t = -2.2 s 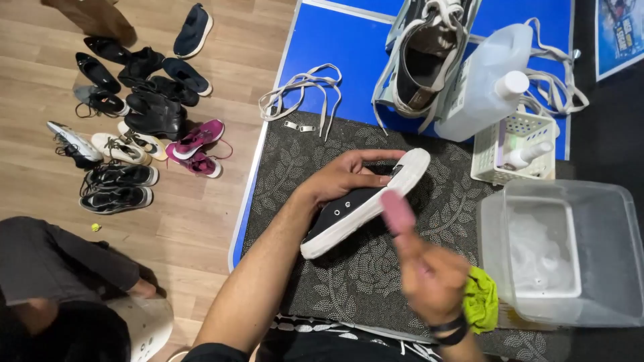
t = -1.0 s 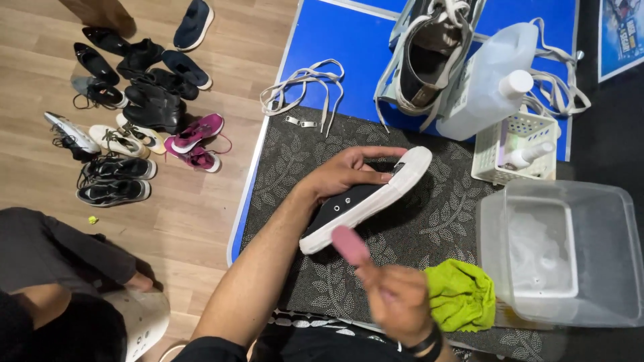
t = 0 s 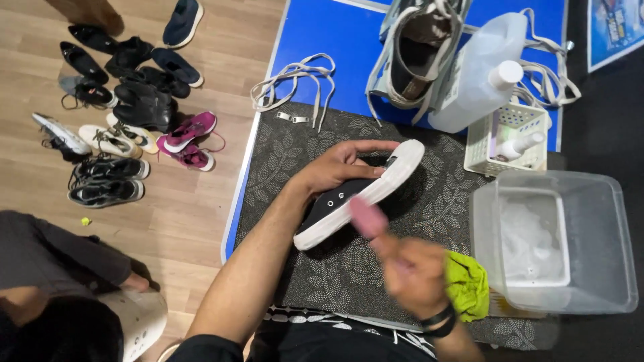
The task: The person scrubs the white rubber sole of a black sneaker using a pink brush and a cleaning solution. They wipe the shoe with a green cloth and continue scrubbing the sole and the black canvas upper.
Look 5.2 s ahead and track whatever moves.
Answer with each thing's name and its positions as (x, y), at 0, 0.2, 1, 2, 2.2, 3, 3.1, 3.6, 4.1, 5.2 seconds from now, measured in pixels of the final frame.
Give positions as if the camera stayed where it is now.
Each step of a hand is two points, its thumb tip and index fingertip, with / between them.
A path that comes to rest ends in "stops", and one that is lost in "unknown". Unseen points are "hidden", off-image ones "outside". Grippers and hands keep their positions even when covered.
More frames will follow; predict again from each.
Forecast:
pink brush: (383, 239) (331, 277) (406, 222) (395, 225) (348, 264) (353, 256) (356, 255) (359, 258) (364, 246) (390, 227)
right hand: (383, 247)/(374, 249) (330, 283)/(319, 273) (401, 230)/(404, 214) (386, 241)/(381, 229) (347, 272)/(337, 265) (350, 266)/(340, 249) (356, 262)/(353, 267) (363, 264)/(350, 264) (368, 255)/(359, 250) (383, 235)/(386, 217)

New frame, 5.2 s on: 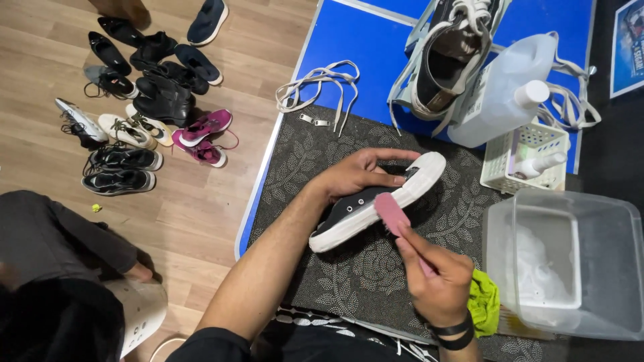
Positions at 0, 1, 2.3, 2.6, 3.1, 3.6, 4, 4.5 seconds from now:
pink brush: (406, 235) (418, 234) (369, 259) (433, 229) (432, 230) (423, 232) (418, 233) (392, 245)
right hand: (400, 243)/(404, 225) (415, 242)/(416, 230) (365, 267)/(366, 283) (427, 235)/(430, 219) (426, 236)/(429, 221) (414, 242)/(419, 225) (413, 240)/(415, 230) (390, 253)/(386, 251)

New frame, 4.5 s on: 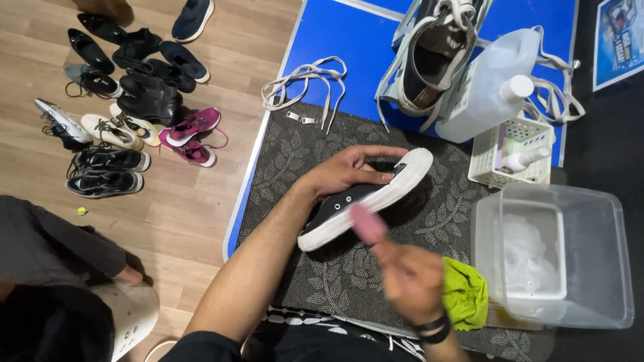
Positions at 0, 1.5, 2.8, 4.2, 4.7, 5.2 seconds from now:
pink brush: (382, 244) (370, 256) (361, 263) (417, 224) (414, 225) (403, 232)
right hand: (381, 252)/(377, 250) (366, 260)/(363, 260) (355, 269)/(350, 267) (408, 232)/(415, 216) (408, 231)/(412, 217) (400, 238)/(401, 227)

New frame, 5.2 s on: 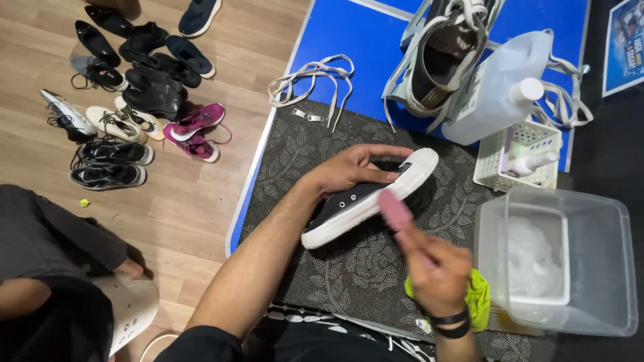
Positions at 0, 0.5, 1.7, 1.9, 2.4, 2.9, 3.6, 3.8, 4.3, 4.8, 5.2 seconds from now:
pink brush: (408, 231) (416, 231) (418, 225) (355, 260) (358, 262) (365, 255) (438, 229) (440, 235) (378, 281) (378, 267) (378, 267)
green cloth: (475, 299) (475, 299) (475, 299) (475, 299) (475, 299) (475, 299) (475, 299) (475, 299) (475, 299) (431, 282) (448, 281)
left hand: (394, 181)/(413, 154) (394, 181)/(413, 155) (394, 180)/(413, 155) (395, 181)/(414, 157) (395, 182)/(415, 156) (394, 184)/(413, 157) (395, 195)/(422, 168) (396, 193)/(424, 165) (396, 190)/(420, 166) stops
right hand: (403, 237)/(405, 226) (408, 238)/(413, 224) (407, 233)/(414, 218) (348, 267)/(347, 251) (349, 270)/(347, 254) (359, 262)/(358, 246) (432, 239)/(432, 226) (425, 246)/(432, 230) (379, 288)/(371, 283) (445, 301)/(454, 266) (466, 302)/(468, 277)

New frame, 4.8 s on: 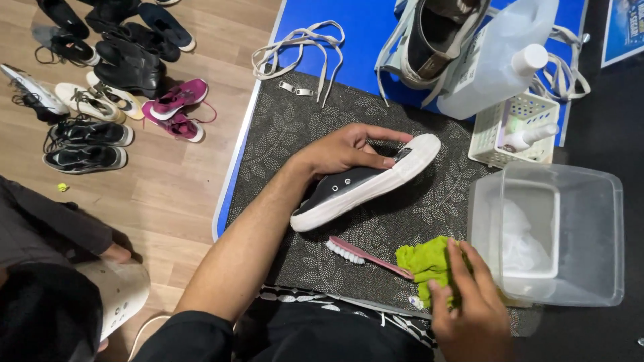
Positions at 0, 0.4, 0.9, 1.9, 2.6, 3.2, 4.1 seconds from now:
green cloth: (431, 265) (449, 264) (479, 225) (421, 165) (378, 228) (371, 226) (348, 236)
right hand: (440, 280)/(450, 245) (462, 281)/(465, 256) (491, 233)/(509, 247) (426, 181)/(426, 152) (338, 252)/(332, 228) (340, 249)/(334, 204) (331, 249)/(305, 235)

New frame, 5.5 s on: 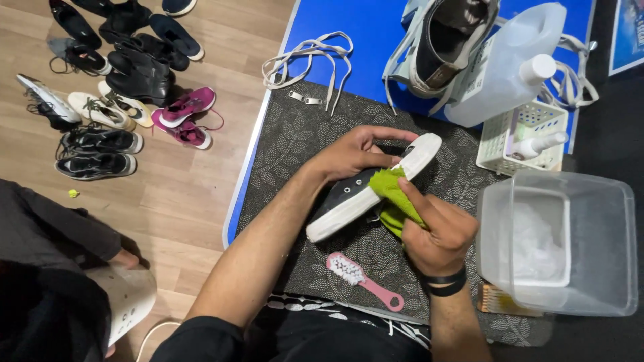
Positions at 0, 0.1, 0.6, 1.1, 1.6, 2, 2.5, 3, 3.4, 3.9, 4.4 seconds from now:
black sneaker with white sole: (364, 193) (358, 194) (368, 192) (370, 196) (374, 202) (382, 212) (363, 192) (362, 181) (353, 167) (337, 188) (356, 187)
pink brush: (364, 282) (364, 282) (364, 282) (366, 283) (486, 288) (528, 244) (600, 299) (614, 322) (592, 318) (577, 305) (424, 264)
green cloth: (395, 199) (379, 199) (424, 252) (432, 243) stops
left hand: (399, 166)/(418, 139) (398, 169)/(420, 142) (396, 171)/(418, 143) (400, 174)/(422, 147) (406, 182)/(425, 150) (409, 198)/(432, 163) (392, 165)/(410, 146) (383, 155)/(375, 141) (361, 184)/(374, 157) (339, 214)/(369, 177) (393, 218)/(372, 178)
right hand: (424, 213)/(403, 183) (389, 208)/(385, 191) (438, 248)/(445, 229) (356, 300)/(369, 271) (488, 307)/(491, 283) (529, 253)/(526, 238) (607, 299)/(606, 289) (612, 318)/(614, 308) (592, 320)/(599, 305) (580, 313)/(584, 294) (430, 274)/(430, 266)

